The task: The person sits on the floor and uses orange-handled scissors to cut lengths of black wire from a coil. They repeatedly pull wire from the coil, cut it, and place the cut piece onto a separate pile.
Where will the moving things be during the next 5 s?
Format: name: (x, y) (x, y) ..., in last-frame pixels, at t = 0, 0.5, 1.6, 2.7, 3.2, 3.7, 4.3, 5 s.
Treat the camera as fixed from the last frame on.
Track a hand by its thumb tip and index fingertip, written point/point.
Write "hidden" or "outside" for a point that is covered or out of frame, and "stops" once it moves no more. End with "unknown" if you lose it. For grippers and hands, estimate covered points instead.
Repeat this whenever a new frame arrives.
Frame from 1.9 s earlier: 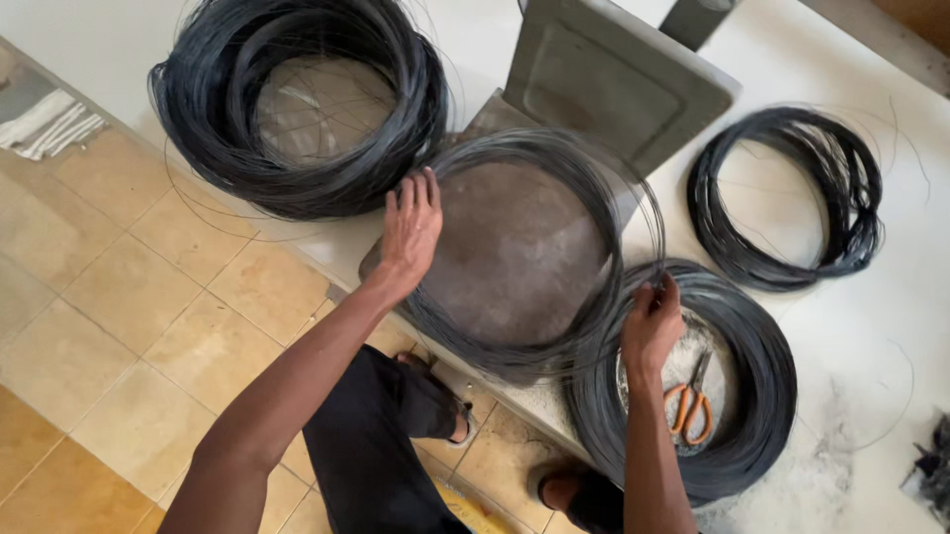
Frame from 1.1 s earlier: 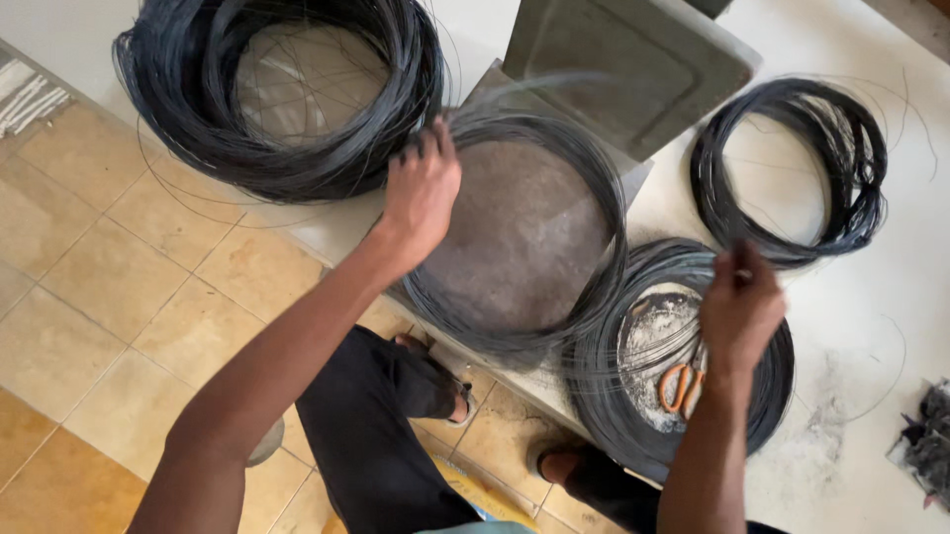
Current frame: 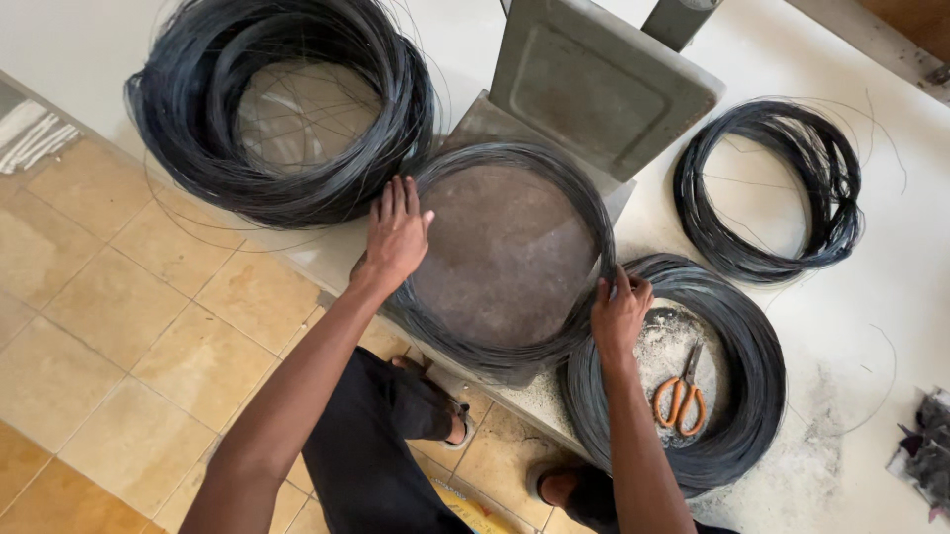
left hand: (429, 214)/(409, 181) (520, 267)/(498, 216) (624, 437)/(632, 422) (634, 449)/(646, 429) (630, 464)/(635, 449) (676, 481)/(682, 470) (701, 498)/(699, 488) (685, 308)/(703, 288)
right hand: (601, 281)/(618, 267) (622, 321)/(644, 310) (696, 423)/(722, 423) (766, 476)/(771, 480) (729, 475)/(716, 495) (722, 487)/(708, 505) (768, 463)/(770, 462) (795, 494)/(789, 483)

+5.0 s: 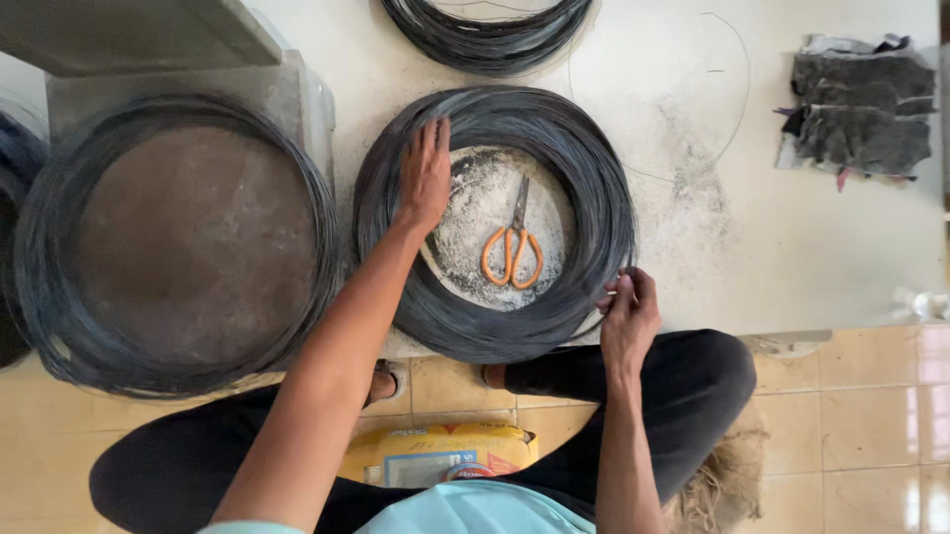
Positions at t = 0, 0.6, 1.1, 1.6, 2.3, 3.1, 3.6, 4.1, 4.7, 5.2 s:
left hand: (445, 156)/(442, 122) (483, 116)/(481, 97) (493, 92)/(475, 96) (496, 89)/(480, 85) (500, 118)/(501, 100) (453, 125)/(458, 110) (419, 260)/(422, 233) (532, 367)/(526, 322) (537, 358)/(545, 344) (527, 366)/(517, 352)
right hand: (629, 281)/(623, 272) (625, 281)/(616, 278) (622, 276)/(612, 274) (618, 267)/(608, 265) (618, 279)/(610, 273) (597, 263)/(619, 256) (612, 237)/(613, 237) (639, 213)/(623, 240) (615, 280)/(585, 276) (615, 314)/(579, 321)

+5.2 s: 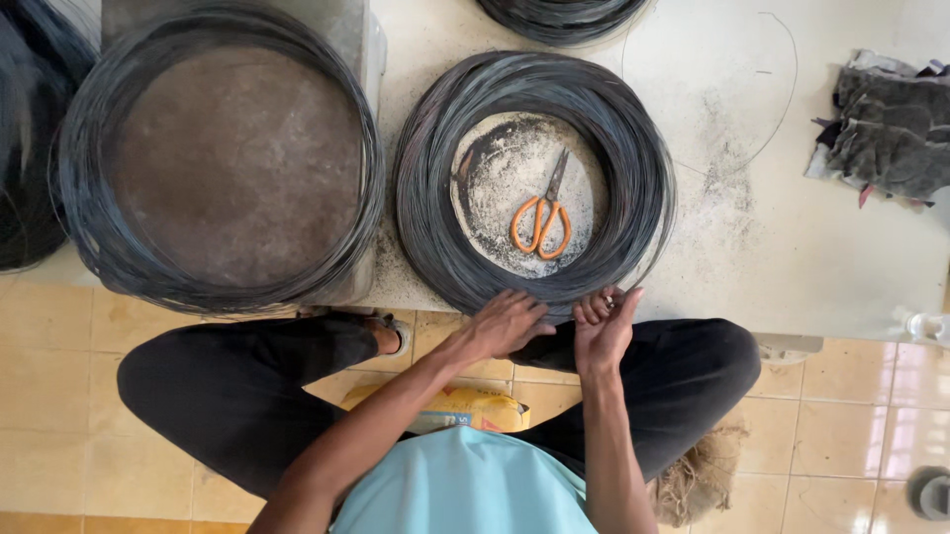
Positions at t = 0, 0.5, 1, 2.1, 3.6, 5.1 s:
thin bundle of black wire loops: (543, 188) (542, 188) (535, 187) (533, 185) (535, 187) (570, 196)
left hand: (550, 330)/(540, 317) (554, 316)/(539, 323) (542, 327)/(537, 329) (537, 326)/(528, 321) (456, 297)/(470, 274) (437, 219)/(431, 185)
right hand: (644, 290)/(606, 293) (566, 284)/(575, 269) (522, 286)/(529, 266) (541, 327)/(541, 291) (554, 304)/(526, 331) (650, 290)/(640, 288)

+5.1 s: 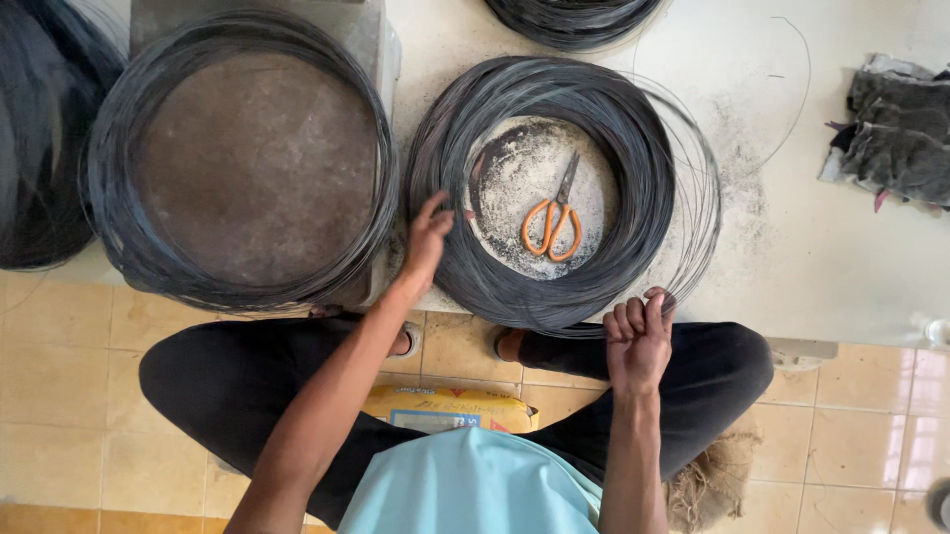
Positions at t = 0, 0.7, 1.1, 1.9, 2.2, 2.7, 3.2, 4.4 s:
thin bundle of black wire loops: (582, 202) (581, 194) (586, 190) (574, 189) (570, 188) (560, 189) (555, 190) (565, 208)
left hand: (450, 224)/(444, 191) (473, 166)/(469, 159) (465, 161)/(461, 153) (464, 153)/(465, 151) (466, 156)/(462, 138) (465, 154)/(471, 143) (477, 140)/(474, 144) (543, 89)/(526, 65)
right hand: (662, 296)/(651, 294) (696, 213)/(688, 211) (711, 174)/(691, 179) (628, 85)/(626, 80) (633, 86)/(634, 71) (633, 86)/(640, 98) (602, 86)/(611, 103) (567, 93)/(588, 111)

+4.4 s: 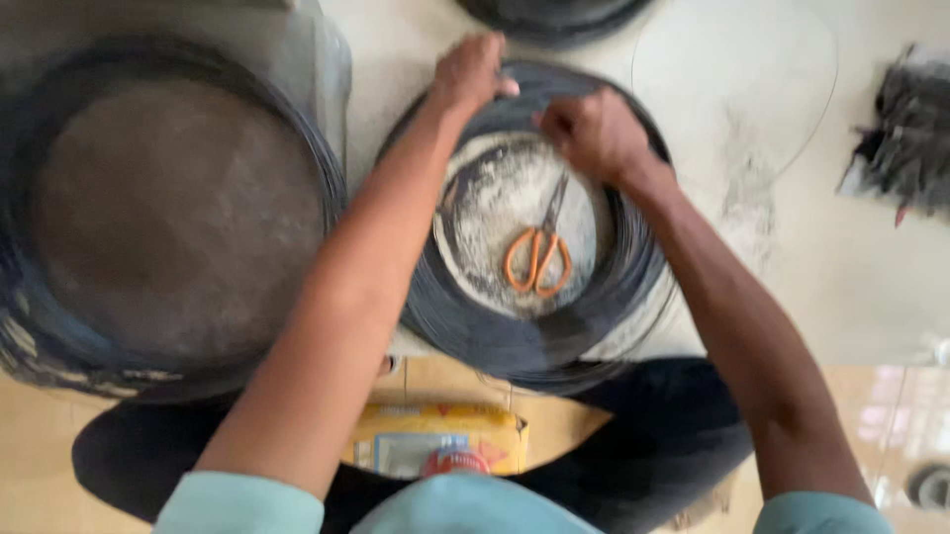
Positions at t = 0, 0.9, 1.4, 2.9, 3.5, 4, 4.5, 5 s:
thin bundle of black wire loops: (542, 240) (547, 263) (542, 247) (522, 247) (523, 226) stops
left hand: (515, 91)/(494, 62) (515, 195)/(504, 115) (496, 127)/(496, 118) (530, 371)/(531, 369) (437, 376)/(438, 373) (463, 355)/(461, 323) (461, 371)/(467, 348) (463, 336)/(456, 325)
right hand: (540, 117)/(565, 140) (575, 140)/(591, 138) (647, 237)/(673, 196) (439, 358)/(485, 371) (455, 357)/(472, 356) (471, 341)/(480, 345) (464, 338)/(475, 346) (464, 351)/(476, 351)

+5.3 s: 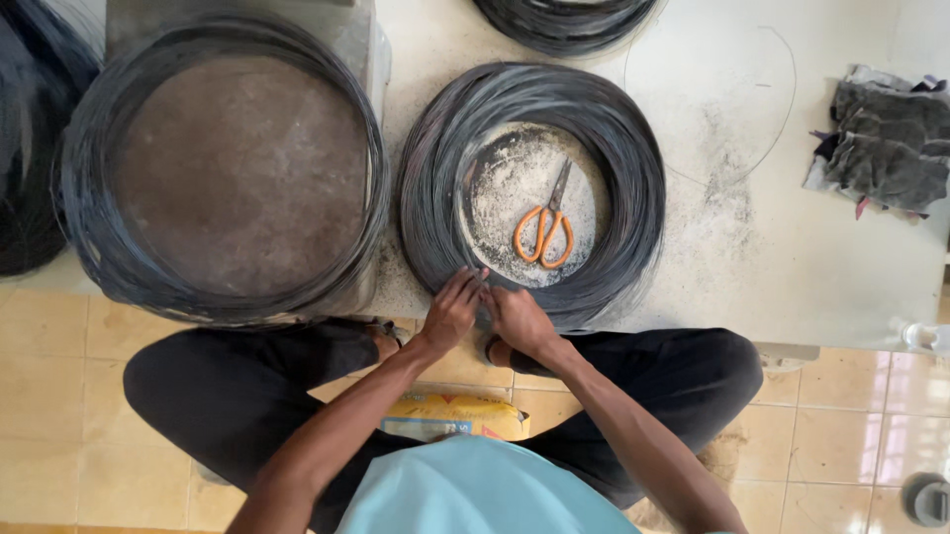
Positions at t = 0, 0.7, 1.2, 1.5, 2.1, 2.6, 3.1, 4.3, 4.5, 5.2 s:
thin bundle of black wire loops: (537, 200) (560, 197) (558, 208) (560, 207) (562, 204) (588, 199) (631, 154) (598, 176) (588, 179) (601, 169)
left hand: (482, 292)/(485, 286) (479, 276)/(465, 260) (477, 244)/(485, 251) (422, 226)/(482, 241) (499, 241)/(481, 234) (487, 255)/(479, 241) (500, 245)/(484, 225) (418, 157)/(416, 148) (430, 145)/(430, 137) (439, 135)/(454, 118)
right hand: (480, 299)/(490, 308) (493, 277)/(503, 287) (491, 295)/(497, 303) (486, 300)/(490, 292) (623, 318)/(580, 329) (588, 320)/(593, 314) (668, 281)/(683, 270) (730, 273)/(700, 298) (705, 284)/(676, 301) (687, 273)/(662, 280)

